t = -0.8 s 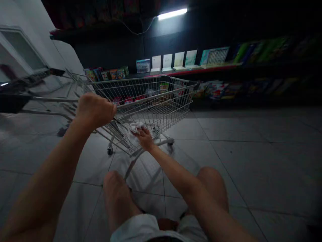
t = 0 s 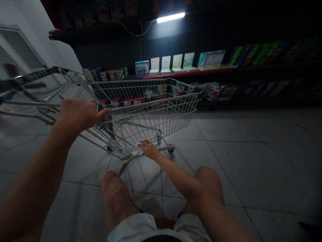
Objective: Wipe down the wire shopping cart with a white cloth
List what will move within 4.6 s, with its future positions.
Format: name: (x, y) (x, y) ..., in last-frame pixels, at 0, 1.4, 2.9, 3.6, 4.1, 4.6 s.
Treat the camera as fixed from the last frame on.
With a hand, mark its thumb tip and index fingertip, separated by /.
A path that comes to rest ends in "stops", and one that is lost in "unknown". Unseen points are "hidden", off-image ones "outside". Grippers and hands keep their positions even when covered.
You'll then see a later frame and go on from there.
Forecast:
white cloth: (138, 149) (129, 116) (173, 105) (154, 129) (156, 147) (170, 118)
left hand: (109, 111)/(91, 114) (120, 107)/(114, 118) (74, 107)/(68, 111) (127, 113)/(117, 116) (127, 113)/(116, 117) (125, 114)/(114, 117)
right hand: (143, 148)/(138, 146) (133, 119)/(127, 116) (173, 111)/(171, 100) (154, 134)/(151, 129) (154, 146)/(154, 143) (163, 119)/(166, 116)

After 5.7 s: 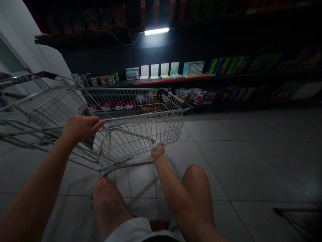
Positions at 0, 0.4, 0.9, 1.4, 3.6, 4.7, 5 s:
wire shopping cart: (108, 124) (105, 123) (108, 119) (107, 118) (98, 124) (93, 130) (93, 129)
white cloth: (156, 147) (161, 114) (149, 117) (152, 117) (166, 137) hidden hidden
left hand: (105, 124)/(94, 127) (95, 118)/(89, 123) (140, 110)/(134, 115) (140, 115)/(130, 118) (153, 123)/(142, 126) (165, 145)/(152, 141) (164, 144)/(151, 142)
right hand: (159, 139)/(156, 140) (156, 120)/(158, 116) (149, 124)/(147, 119) (159, 121)/(154, 115) (160, 139)/(160, 139) unknown

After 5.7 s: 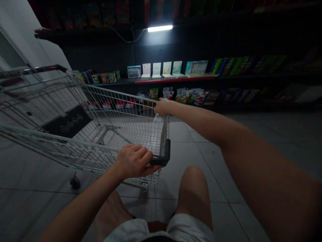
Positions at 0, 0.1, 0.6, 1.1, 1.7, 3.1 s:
wire shopping cart: (93, 128) (95, 128) (105, 122) (114, 115) (119, 115) (119, 115)
white cloth: (158, 118) (158, 122) (145, 131) (136, 136) (145, 135) (151, 136)
left hand: (160, 164)/(145, 160) (158, 165)/(143, 160) (134, 162)/(121, 155) (141, 154)/(130, 148) (133, 146)/(119, 144) (132, 149)/(120, 144)
right hand: (161, 114)/(158, 114) (162, 119)/(159, 118) (138, 126)/(147, 129) (136, 143)/(134, 133) (146, 142)/(141, 137) (153, 136)/(151, 131)

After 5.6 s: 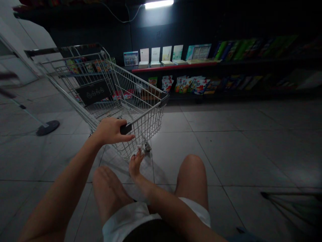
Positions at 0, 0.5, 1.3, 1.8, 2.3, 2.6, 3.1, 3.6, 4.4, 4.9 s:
wire shopping cart: (112, 104) (114, 107) (114, 107) (111, 106) (106, 113) (104, 113) (111, 110) (115, 107) (112, 110) (111, 111)
white cloth: (137, 153) (141, 144) (150, 118) (161, 105) (149, 120) (151, 124) (154, 131) (165, 127) (157, 150) (155, 151)
left hand: (134, 136)/(121, 132) (131, 140)/(116, 139) (127, 142)/(115, 143) (123, 143)/(112, 146) (90, 157)/(88, 156) (123, 148)/(119, 137) (140, 138)/(143, 136) (150, 134)/(141, 135) (146, 134)/(137, 137) (143, 134)/(134, 136)

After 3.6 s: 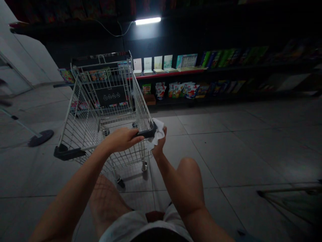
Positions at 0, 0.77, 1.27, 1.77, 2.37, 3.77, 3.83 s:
wire shopping cart: (108, 116) (106, 119) (104, 119) (100, 119) (96, 118) (91, 118) (93, 118)
white cloth: (157, 132) (152, 155) (150, 156) (142, 166) (131, 131) (119, 125) (119, 125)
left hand: (143, 139)/(134, 141) (139, 140)/(130, 143) (136, 139)/(128, 142) (128, 143)/(118, 147) (131, 148)/(123, 146) (88, 172)/(81, 168) (87, 171)/(80, 168)
right hand: (154, 133)/(156, 124) (155, 153)/(153, 145) (152, 156)/(150, 147) (147, 167)/(144, 158) (135, 125)/(130, 125) (119, 119)/(114, 122) (119, 119)/(114, 122)

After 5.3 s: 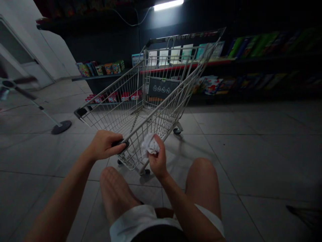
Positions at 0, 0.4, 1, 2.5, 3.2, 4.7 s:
white cloth: (150, 145) (139, 149) (135, 158) (141, 125) (138, 108) (147, 141)
left hand: (125, 144)/(114, 148) (125, 141)/(114, 145) (123, 138)/(112, 141) (126, 127)/(122, 128) (125, 128)/(122, 129) (127, 120)/(122, 127)
right hand: (151, 151)/(154, 139) (140, 153)/(133, 147) (136, 163)/(130, 162) (141, 132)/(134, 124) (145, 112)/(137, 109) (150, 145)/(147, 138)

